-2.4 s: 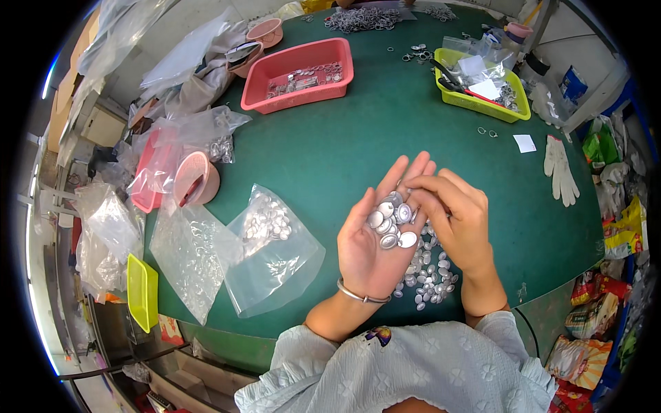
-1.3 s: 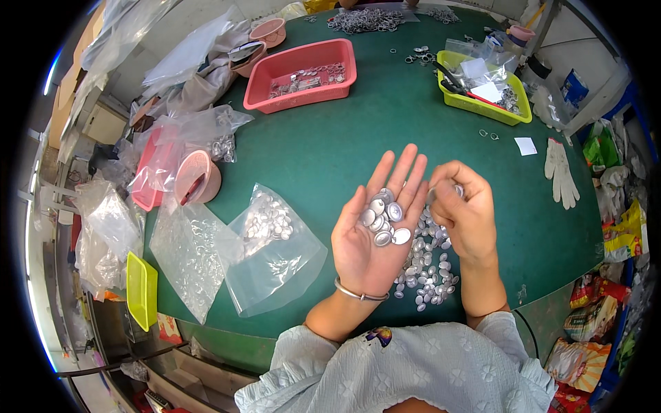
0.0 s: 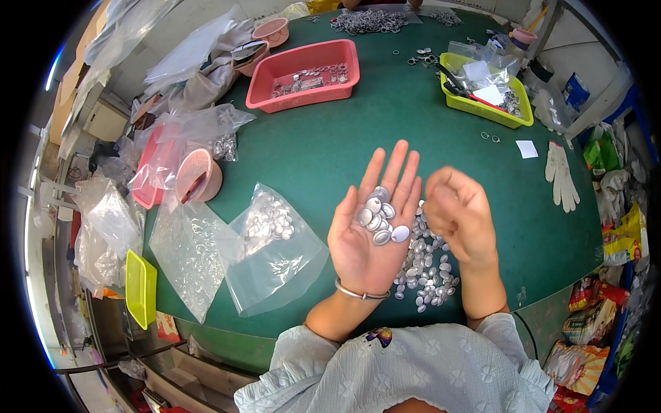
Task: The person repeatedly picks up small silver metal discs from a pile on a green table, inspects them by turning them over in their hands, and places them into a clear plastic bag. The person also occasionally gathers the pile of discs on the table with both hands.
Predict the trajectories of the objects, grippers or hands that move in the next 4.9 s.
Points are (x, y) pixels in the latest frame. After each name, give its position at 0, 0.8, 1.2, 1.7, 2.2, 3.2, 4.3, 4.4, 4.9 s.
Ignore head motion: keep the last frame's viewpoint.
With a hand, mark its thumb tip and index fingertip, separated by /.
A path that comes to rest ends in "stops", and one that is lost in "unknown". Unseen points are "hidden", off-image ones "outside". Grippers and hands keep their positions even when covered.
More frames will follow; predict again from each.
handful of silver discs: (380, 217) (374, 213) (389, 224) (390, 227) (392, 230) (385, 222) (381, 224) (380, 224) (389, 229)
left hand: (351, 185)/(382, 146) (353, 186)/(378, 147) (370, 187)/(402, 153) unknown
right hand: (428, 205)/(423, 192) (435, 183)/(417, 186) (396, 216)/(396, 199) (464, 156)/(457, 183) (402, 211)/(401, 195) (445, 178)/(439, 179) (468, 176)/(453, 178) (460, 177)/(446, 180) (398, 212)/(404, 196)

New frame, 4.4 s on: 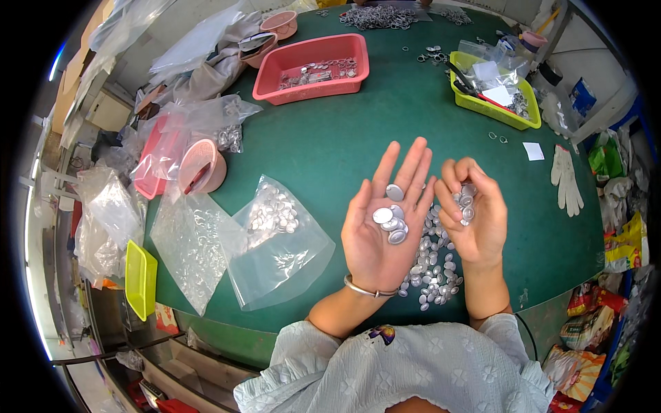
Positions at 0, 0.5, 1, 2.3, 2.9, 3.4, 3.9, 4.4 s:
bunch of silver discs: (465, 202) (451, 213) (456, 221) (444, 224) (440, 232) (454, 209) (441, 220) (438, 222)
left hand: (367, 180)/(400, 142) (380, 180)/(414, 149) (382, 180)/(410, 146) (381, 181)/(408, 148) (370, 181)/(398, 145) (360, 180)/(389, 144) unknown
right hand: (473, 176)/(460, 178) (409, 208)/(416, 192) (447, 184)/(436, 189) (408, 216)/(408, 201) (405, 239)/(402, 221) (453, 177)/(445, 181) (403, 224)/(401, 207) (425, 190)/(413, 201)

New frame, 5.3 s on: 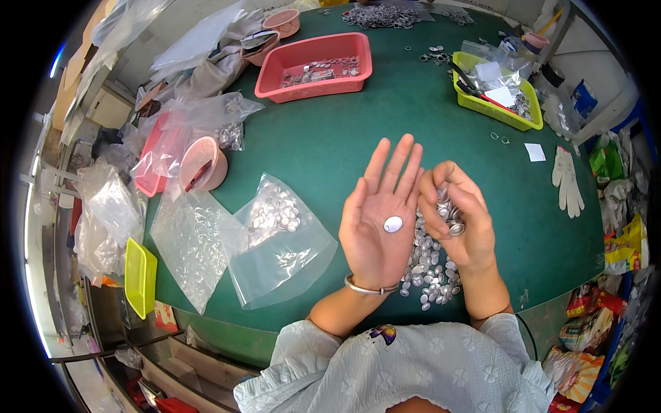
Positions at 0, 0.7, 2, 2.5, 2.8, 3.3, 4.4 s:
bunch of silver discs: (449, 212) (431, 227) (345, 267) (300, 265) (274, 233) hidden hidden
clear plastic bag of discs: (280, 242) (280, 242) (280, 242) (280, 242) (273, 226) (269, 222) (276, 243)
pile of silver discs: (431, 267) (431, 267) (431, 267) (431, 267) (431, 267) (431, 267) (417, 250)
right hand: (443, 188)/(428, 178) (400, 233)/(408, 219) (436, 278)/(435, 277) (433, 275)/(429, 275) (428, 279)/(425, 278) (454, 278)/(453, 275) (406, 270)/(411, 239)

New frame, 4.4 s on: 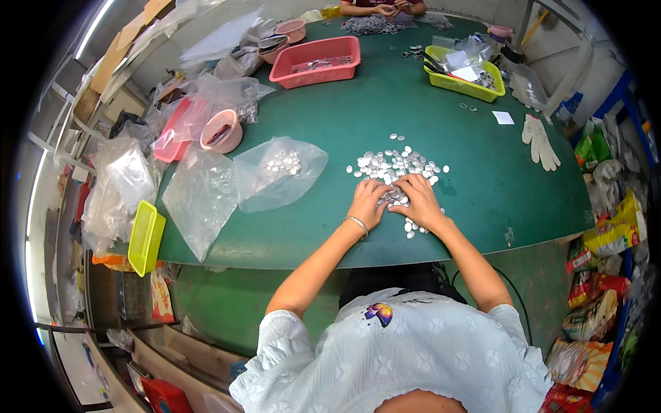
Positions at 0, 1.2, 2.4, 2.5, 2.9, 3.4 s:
left hand: (386, 203)/(390, 187) (370, 154)/(375, 151) (375, 162)/(392, 153) (374, 162)/(392, 153) (375, 162)/(395, 155) (378, 163)/(397, 155)
right hand: (392, 212)/(394, 182) (396, 191)/(398, 183) (410, 168)/(409, 165) (412, 167)/(411, 162) (403, 174)/(401, 163) (413, 159)/(410, 160)

